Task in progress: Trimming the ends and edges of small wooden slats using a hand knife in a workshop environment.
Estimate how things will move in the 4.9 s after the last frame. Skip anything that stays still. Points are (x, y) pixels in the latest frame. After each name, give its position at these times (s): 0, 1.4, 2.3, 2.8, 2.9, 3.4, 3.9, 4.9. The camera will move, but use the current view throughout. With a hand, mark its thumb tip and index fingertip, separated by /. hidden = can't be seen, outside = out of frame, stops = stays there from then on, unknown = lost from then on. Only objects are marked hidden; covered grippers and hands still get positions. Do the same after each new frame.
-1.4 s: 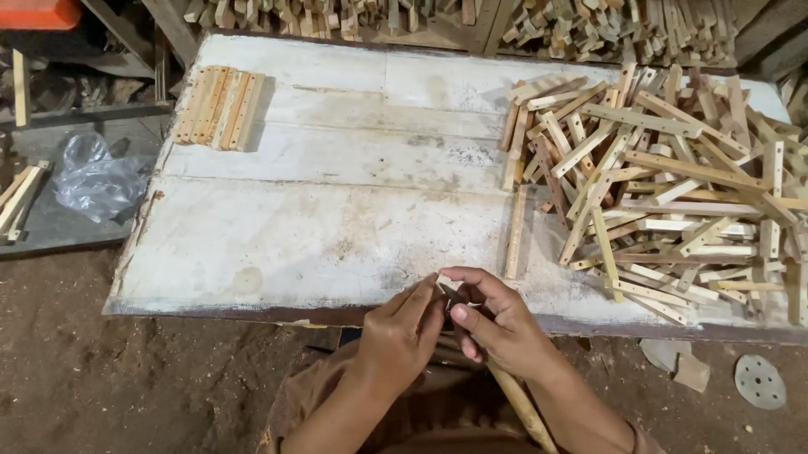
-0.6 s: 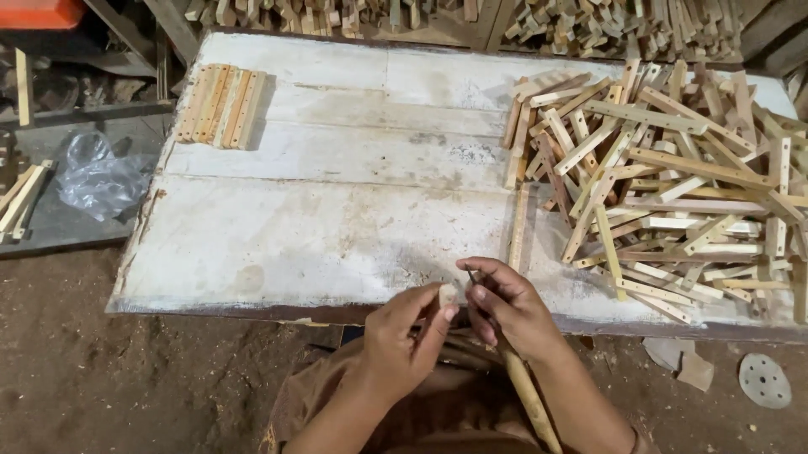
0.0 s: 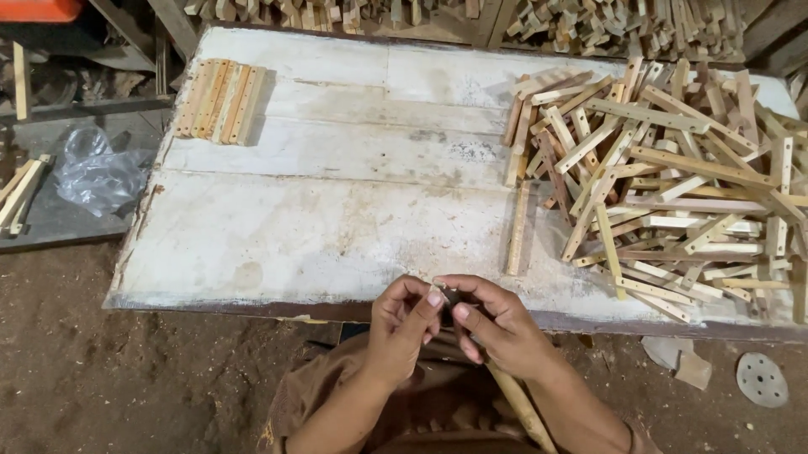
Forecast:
knife with long wooden handle: (501, 377) (495, 378) (512, 359) (506, 365) (503, 371) (494, 377) stops
small drilled wooden slat: (431, 300) (429, 296) (425, 321) (427, 312) (424, 290) (423, 293) (424, 297) (418, 301)
left hand: (437, 296)/(432, 305) (432, 296)/(432, 312) (429, 321)/(445, 319) (428, 310)/(438, 303) (422, 295)/(433, 281) (426, 296)/(435, 302) (428, 299)/(438, 305) (418, 303)/(420, 302)
right hand: (454, 312)/(435, 284) (452, 316)/(431, 281) (471, 291)/(453, 262) (458, 297)/(438, 268) (461, 306)/(442, 263) (447, 312)/(430, 283) (447, 320)/(431, 292) (446, 319)/(426, 294)

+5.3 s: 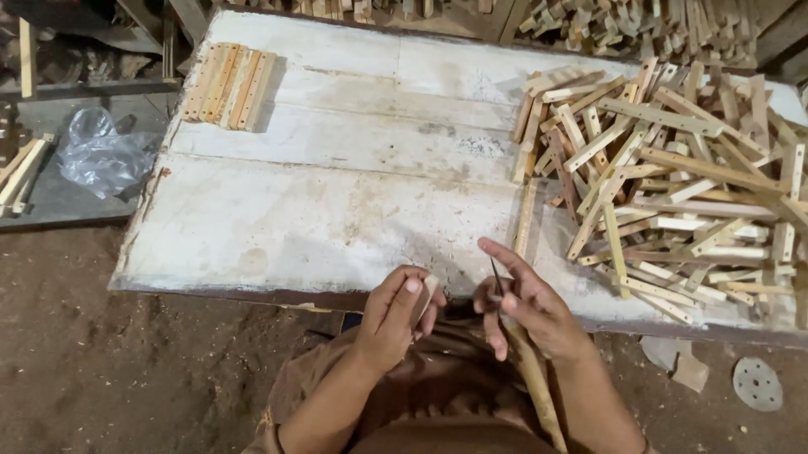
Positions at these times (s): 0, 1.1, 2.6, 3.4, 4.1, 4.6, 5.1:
knife with long wooden handle: (525, 358) (352, 143) (595, 327) (520, 366) (515, 378) (514, 372) (537, 364)
small drilled wooden slat: (424, 300) (284, 109) (264, 96) stops
small drilled wooden slat: (524, 222) (524, 222) (519, 219) (451, 264) (453, 275) (450, 276) (443, 281)
left hand: (415, 276)/(444, 293) (283, 157)/(273, 149) (542, 210)/(521, 190) (448, 280)/(451, 247) (451, 290)/(449, 263) (452, 286)/(445, 264) (440, 293)/(463, 266)
right hand: (506, 302)/(484, 250) (306, 79)/(308, 83) (600, 234)/(559, 211) (474, 295)/(462, 258) (470, 306)/(459, 272) (470, 305)/(456, 274) (510, 291)/(504, 236)

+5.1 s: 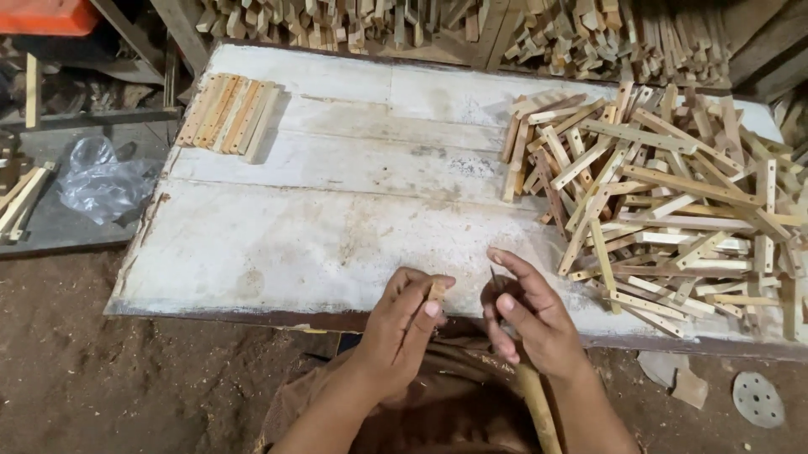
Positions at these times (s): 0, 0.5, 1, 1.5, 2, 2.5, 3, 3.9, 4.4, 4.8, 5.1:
knife with long wooden handle: (528, 376) (496, 387) (496, 387) (503, 386) (499, 388) (494, 389) (494, 391) (499, 386) (493, 393) (493, 391) (497, 381)
left hand: (431, 306)/(454, 280) (435, 300)/(430, 306) (437, 302)/(430, 307) (440, 303)/(433, 306) (434, 302)/(442, 309) (430, 305)/(433, 311) (429, 305)/(430, 305) (427, 298)/(433, 301) (434, 309)/(428, 318) (432, 309)/(423, 322) (432, 310)/(434, 319)
right hand: (500, 304)/(492, 251) (455, 325)/(436, 292) (458, 328)/(439, 294) (462, 321)/(442, 293) (459, 324)/(440, 289) (452, 329)/(432, 295) (451, 328)/(432, 295) (462, 324)/(442, 283) (453, 334)/(433, 304) (454, 334)/(430, 307) (466, 315)/(447, 283)

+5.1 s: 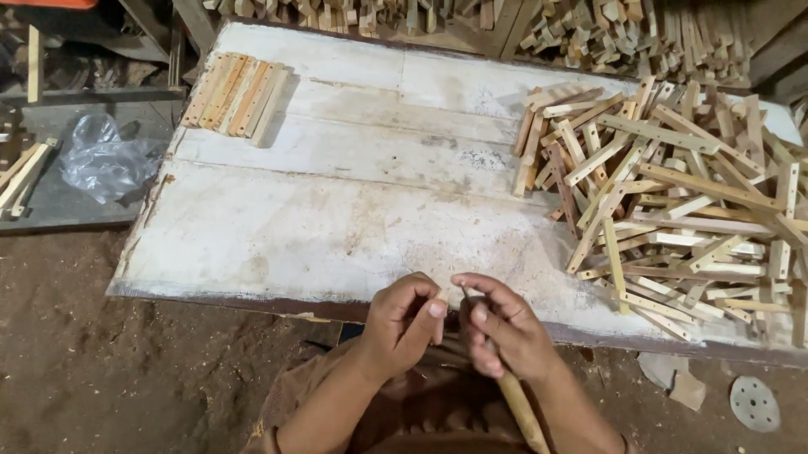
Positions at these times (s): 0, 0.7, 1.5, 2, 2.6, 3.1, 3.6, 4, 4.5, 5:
knife with long wooden handle: (506, 378) (510, 373) (514, 363) (500, 383) (503, 382) (507, 387) (501, 390) (500, 385) (509, 383) (502, 386)
small drilled wooden slat: (439, 304) (406, 312) (436, 385) (444, 292) (445, 290) (441, 297) (439, 303) (434, 303) (439, 294) (438, 302)
left hand: (443, 305)/(444, 314) (366, 270)/(410, 287) (472, 351)/(478, 347) (442, 311)/(442, 278) (448, 311)/(442, 280) (442, 301)/(454, 290) (441, 305)/(438, 308) (440, 304)/(435, 307) (432, 296)/(447, 299) (441, 306)/(447, 310)
right hand: (476, 311)/(456, 278) (466, 321)/(447, 288) (458, 316)/(454, 260) (458, 322)/(449, 288) (461, 319)/(448, 288) (471, 323)/(454, 283) (457, 329)/(439, 295) (460, 326)/(440, 295) (470, 320)/(449, 283) (458, 324)/(438, 293)

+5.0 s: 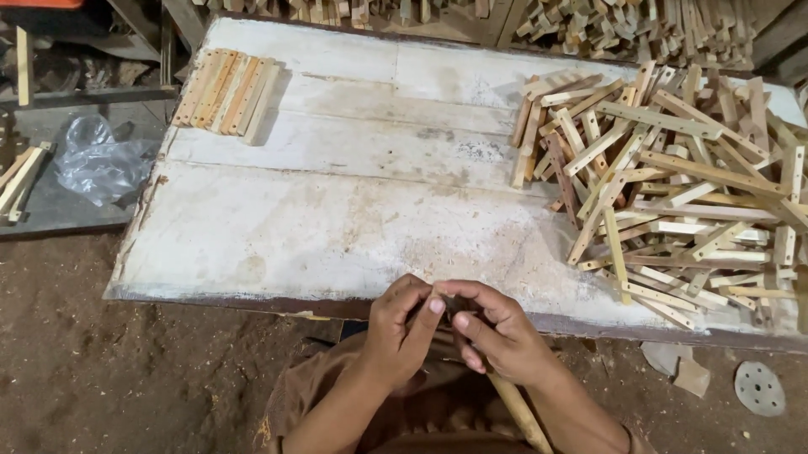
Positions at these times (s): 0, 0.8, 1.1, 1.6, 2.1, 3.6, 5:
knife with long wooden handle: (500, 382) (506, 372) (500, 382) (499, 382) (512, 373) (328, 141) (576, 319)
small drilled wooden slat: (434, 298) (439, 303) (439, 296) (438, 295) (438, 299) (268, 108) (268, 108)
small drilled wooden slat: (530, 130) (530, 130) (530, 130) (530, 130) (530, 130) (530, 130) (507, 206)
left hand: (438, 302)/(444, 306) (437, 309)/(441, 291) (430, 298)/(435, 291) (430, 299)/(432, 294) (435, 297)/(443, 288) (263, 149)/(248, 148) (500, 229)/(490, 215)
right hand: (456, 320)/(436, 288) (469, 308)/(451, 279) (456, 320)/(439, 289) (456, 320)/(440, 293) (476, 316)/(452, 272) (282, 77)/(288, 82) (573, 245)/(552, 223)

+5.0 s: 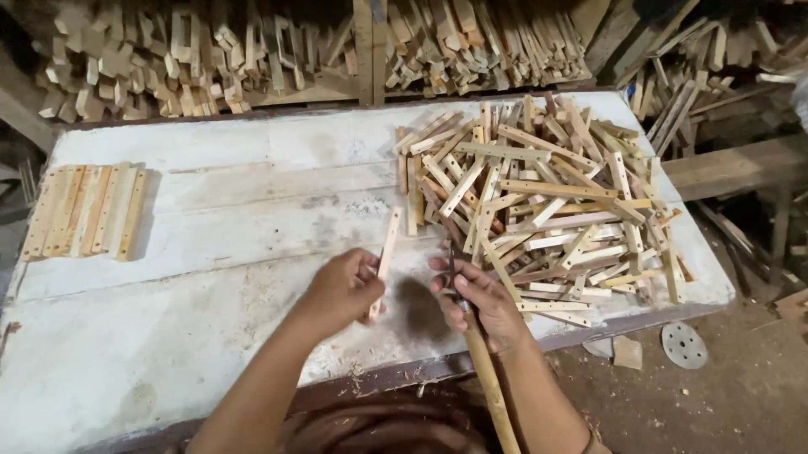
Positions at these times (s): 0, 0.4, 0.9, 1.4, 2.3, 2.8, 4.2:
knife with long wooden handle: (478, 351) (437, 389) (442, 402) (428, 420) (438, 421) (436, 413) (431, 434)
small drilled wooden slat: (385, 262) (390, 306) (366, 376) (350, 342) (352, 347) (351, 354) (350, 362)
left hand: (385, 285)/(379, 270) (384, 342)/(384, 308) (375, 345)/(388, 327) (356, 357)/(354, 325) (361, 357)/(353, 327) (356, 360)/(371, 340) (361, 356)/(362, 371)
right hand: (458, 280)/(438, 262) (390, 322)/(365, 297) (402, 325)/(378, 292) (380, 362)/(367, 324) (391, 355)/(372, 317) (392, 352)/(373, 324) (384, 373)/(363, 344)

